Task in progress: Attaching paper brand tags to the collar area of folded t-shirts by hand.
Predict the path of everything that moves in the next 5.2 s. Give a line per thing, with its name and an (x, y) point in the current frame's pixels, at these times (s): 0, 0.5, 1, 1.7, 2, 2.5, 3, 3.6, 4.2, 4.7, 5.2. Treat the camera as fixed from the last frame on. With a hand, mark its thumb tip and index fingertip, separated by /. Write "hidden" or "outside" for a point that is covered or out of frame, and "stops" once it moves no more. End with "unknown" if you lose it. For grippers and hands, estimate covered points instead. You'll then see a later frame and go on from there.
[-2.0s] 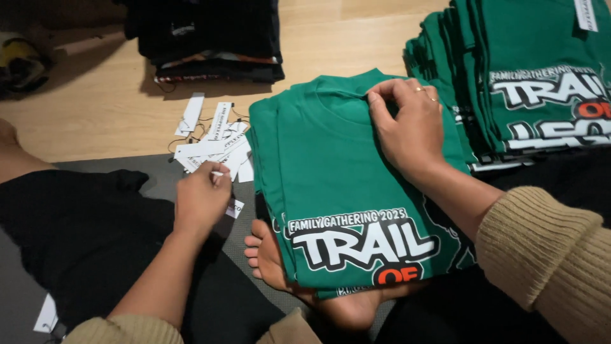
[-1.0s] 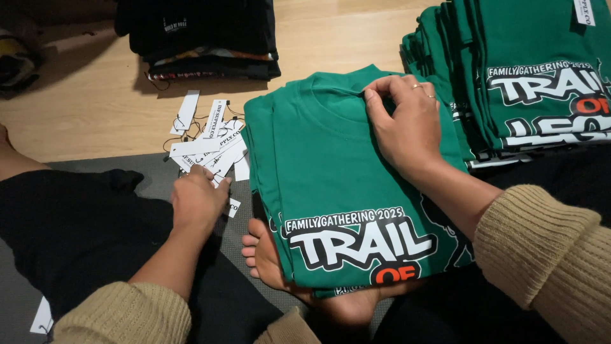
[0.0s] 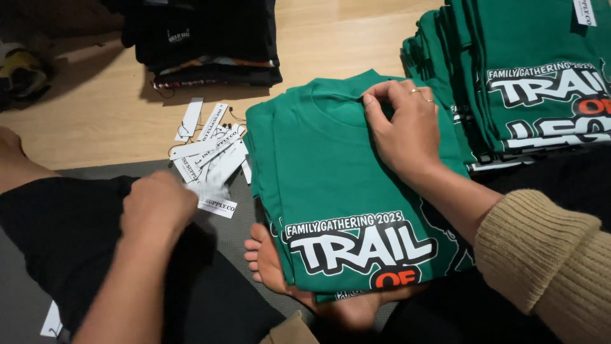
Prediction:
white paper brand tag: (221, 168) (234, 113) (296, 88) (326, 105) (323, 105) (329, 107) (306, 112) (307, 108) (305, 110) (327, 102) (326, 105)
black tag string: hidden (265, 112) (327, 87) (337, 97) (341, 101) (349, 107) (339, 139) (338, 118) (333, 123) (343, 117) (354, 112)
left hand: (182, 192)/(172, 200) (188, 103)/(189, 110) (252, 93)/(262, 95) (237, 116)/(234, 121) (245, 146)/(233, 145) (337, 110)/(323, 104) (311, 116)/(302, 118) (313, 112)/(308, 112) (312, 111)/(307, 114) (335, 101)/(325, 94) (335, 103)/(325, 96)
right hand: (368, 100)/(370, 103) (370, 98)/(373, 101) (366, 103)/(366, 98) (357, 98)/(361, 108) (350, 100)/(358, 110) (349, 107)/(357, 113) (339, 131)/(347, 135) (354, 111)/(358, 114) (353, 123)/(337, 113) (344, 122)/(343, 116) (354, 112)/(354, 113)

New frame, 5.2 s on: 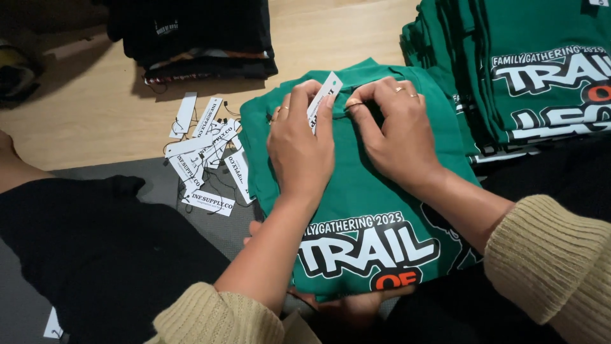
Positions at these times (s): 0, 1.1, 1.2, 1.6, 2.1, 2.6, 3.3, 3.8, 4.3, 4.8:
white paper brand tag: (322, 100) (323, 100) (321, 100) (322, 99) (321, 101) (342, 100) (358, 104) (358, 107) (360, 107) (360, 102)
black tag string: (351, 106) (339, 120) (342, 118) (346, 126) (389, 138) (363, 103) (359, 127) (361, 125) (361, 126) (362, 133)
left hand: (332, 97)/(321, 91) (328, 105)/(319, 91) (326, 105)/(317, 91) (327, 103)/(319, 92) (326, 104)/(317, 93) (342, 109)/(339, 92) (349, 112)/(354, 93) (352, 116)/(355, 100) (348, 121)/(363, 91) (346, 120)/(359, 93)
right hand: (352, 107)/(352, 108) (347, 127)/(347, 110) (359, 124)/(356, 116) (360, 128)/(380, 143) (398, 125)/(405, 146) (384, 77)/(377, 84) (376, 106)/(380, 93) (379, 105)/(369, 98) (380, 105)/(375, 102) (376, 116)/(388, 96)

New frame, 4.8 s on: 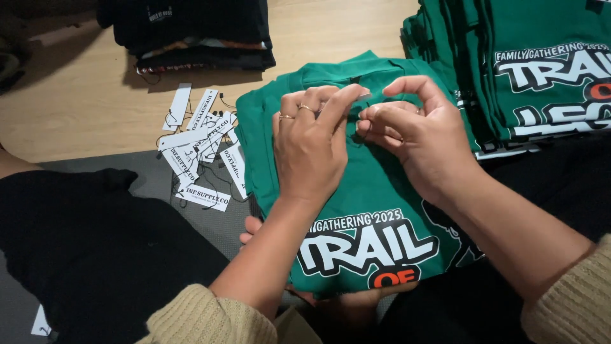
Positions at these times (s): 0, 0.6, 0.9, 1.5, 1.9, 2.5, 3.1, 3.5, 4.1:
white paper brand tag: (362, 97) (362, 100) (363, 101) (365, 103) (362, 107) (370, 112) (256, 109) (247, 175) (247, 175)
black tag string: (363, 129) (364, 124) (364, 123) (363, 117) (366, 113) (374, 109) (328, 95) (353, 88) hidden
left hand: (346, 115)/(361, 87) (355, 115)/(368, 91) (355, 118)/(371, 87) (353, 116)/(371, 78) (380, 123)/(361, 97) (365, 117)/(362, 108) (244, 98)/(249, 112) (339, 100)/(332, 67) (341, 89)/(338, 85)
right hand: (377, 111)/(390, 91) (380, 112)/(391, 88) (381, 109)/(388, 87) (383, 106)/(383, 84) (382, 107)/(370, 94) (387, 101)/(373, 104) (410, 92)/(393, 91) (383, 83)/(367, 85) (361, 85)/(359, 84)

